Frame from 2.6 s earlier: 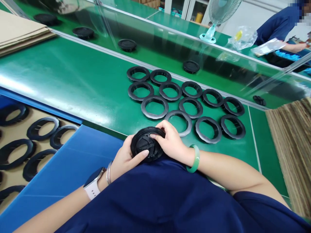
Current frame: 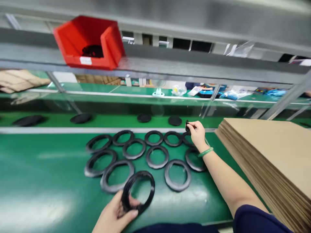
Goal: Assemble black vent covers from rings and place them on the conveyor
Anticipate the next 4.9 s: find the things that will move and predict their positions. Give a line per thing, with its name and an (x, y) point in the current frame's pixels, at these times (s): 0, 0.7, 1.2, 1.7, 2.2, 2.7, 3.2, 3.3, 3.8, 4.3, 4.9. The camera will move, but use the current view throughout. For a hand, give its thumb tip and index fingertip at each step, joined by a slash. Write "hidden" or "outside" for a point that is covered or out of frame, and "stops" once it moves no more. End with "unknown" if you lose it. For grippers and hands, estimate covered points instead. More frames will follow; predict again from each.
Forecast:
black plastic ring: (138, 192) (133, 192) (132, 190) (121, 189) (137, 194) (137, 193) (136, 194) stops
black plastic disc insert: (188, 127) (127, 195) (127, 194) (146, 204) (132, 198) (134, 196) stops
left hand: (138, 208)/(133, 198) (136, 211)/(128, 193) (135, 210)/(125, 193) (126, 207)/(113, 200) (137, 216)/(130, 199) (138, 215)/(129, 197) (139, 215)/(129, 197) (139, 215)/(129, 198) (138, 216)/(128, 199) (137, 217)/(127, 199) (139, 219)/(129, 199)
right hand: (189, 124)/(187, 125) (131, 194)/(129, 194) (135, 194)/(132, 193) (144, 210)/(143, 205) (134, 201)/(136, 200) (137, 197)/(138, 201) (135, 197)/(138, 198) (135, 197)/(137, 198) (136, 198)/(137, 198) stops

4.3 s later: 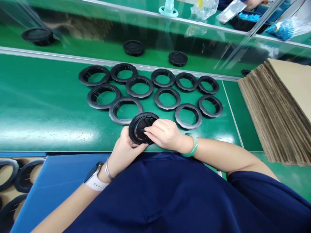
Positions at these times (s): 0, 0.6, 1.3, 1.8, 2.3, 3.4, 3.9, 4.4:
black plastic ring: (144, 129) (145, 130) (145, 129) (148, 133) (147, 135) (213, 52) (198, 57) (198, 57)
black plastic ring: (126, 111) (126, 111) (126, 111) (126, 111) (126, 111) (126, 111) (135, 117) (144, 124)
black plastic disc insert: (145, 129) (145, 129) (147, 129) (148, 133) (147, 136) (213, 51) (198, 56) (198, 56)
black plastic disc insert: (246, 72) (246, 72) (246, 72) (246, 72) (246, 72) (246, 72) (227, 67) (233, 59)
left hand: (148, 143)/(137, 131) (150, 144)/(138, 131) (150, 143)/(137, 129) (146, 140)/(140, 128) (142, 135)/(140, 129) unknown
right hand: (147, 131)/(147, 131) (147, 132)/(146, 130) (152, 130)/(146, 124) (151, 125)/(154, 124) (146, 136)/(149, 125) (207, 63)/(207, 59) (228, 65)/(223, 70) (235, 55)/(231, 63)

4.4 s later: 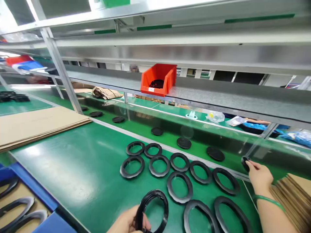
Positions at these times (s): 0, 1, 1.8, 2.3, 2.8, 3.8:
black plastic ring: (153, 213) (149, 210) (150, 211) (151, 211) (149, 208) (145, 221)
black plastic disc insert: (246, 164) (154, 209) (153, 211) (153, 212) (153, 210) (146, 223)
left hand: outside/(143, 227) outside/(145, 209) outside/(146, 211) outside/(145, 212) outside/(144, 210) (144, 219)/(143, 206)
right hand: (248, 160)/(248, 165) (155, 216)/(153, 211) (154, 218)/(153, 218) (156, 216)/(152, 201) (154, 214)/(153, 202) (146, 228)/(155, 209)

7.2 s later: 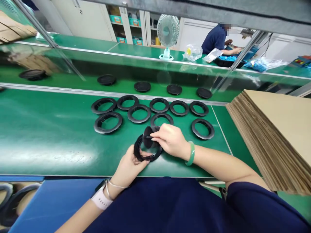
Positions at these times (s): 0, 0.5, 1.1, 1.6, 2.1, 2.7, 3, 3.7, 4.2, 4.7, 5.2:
black plastic disc insert: (150, 137) (146, 145) (147, 145) (148, 145) (148, 145) (148, 146) (146, 146) (147, 146) (148, 146) (147, 145) (148, 149)
left hand: (150, 159)/(143, 148) (150, 157)/(141, 147) (151, 157)/(141, 146) (150, 158)/(142, 147) (150, 158)/(142, 148) (149, 159)/(143, 145) (149, 159)/(142, 146) (151, 159)/(143, 146) (151, 158)/(143, 144) (150, 158)/(139, 144) (145, 150)/(141, 144)
right hand: (153, 137)/(151, 138) (149, 148)/(146, 147) (149, 147)/(147, 146) (149, 146)/(148, 146) (149, 146)/(148, 147) (149, 146)/(148, 147) (148, 146)/(147, 147) (149, 146)/(148, 147) (151, 146)/(145, 140) (154, 137)/(151, 130) (147, 146)/(151, 140)

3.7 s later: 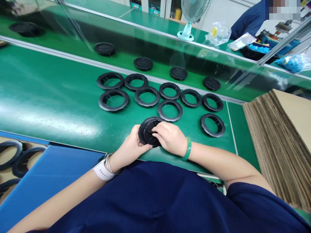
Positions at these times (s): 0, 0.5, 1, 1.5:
left hand: (153, 145)/(146, 131) (153, 145)/(147, 129) (153, 145)/(143, 128) (149, 136)/(145, 128)
right hand: (154, 133)/(152, 133) (155, 133)/(149, 125) (161, 124)/(158, 116) (152, 132)/(156, 126)

